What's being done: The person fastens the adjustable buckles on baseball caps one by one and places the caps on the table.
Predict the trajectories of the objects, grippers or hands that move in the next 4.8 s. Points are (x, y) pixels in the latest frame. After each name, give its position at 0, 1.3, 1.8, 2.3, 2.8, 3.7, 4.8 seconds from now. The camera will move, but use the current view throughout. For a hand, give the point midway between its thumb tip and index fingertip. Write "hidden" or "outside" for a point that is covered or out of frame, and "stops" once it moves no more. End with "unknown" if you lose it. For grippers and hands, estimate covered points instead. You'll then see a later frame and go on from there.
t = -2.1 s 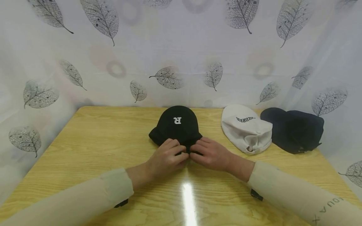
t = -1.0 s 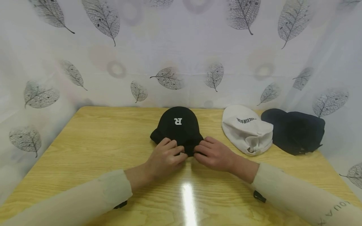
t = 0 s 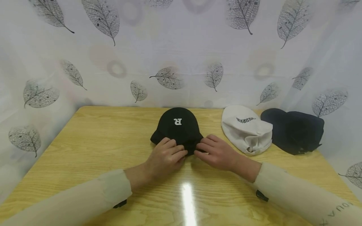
left hand: (186, 154) (177, 146) (178, 146) (180, 148) stops

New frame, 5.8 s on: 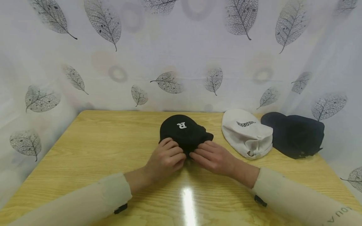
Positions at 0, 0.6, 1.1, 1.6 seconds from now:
right hand: (192, 157) (196, 155) (194, 155) (197, 148)

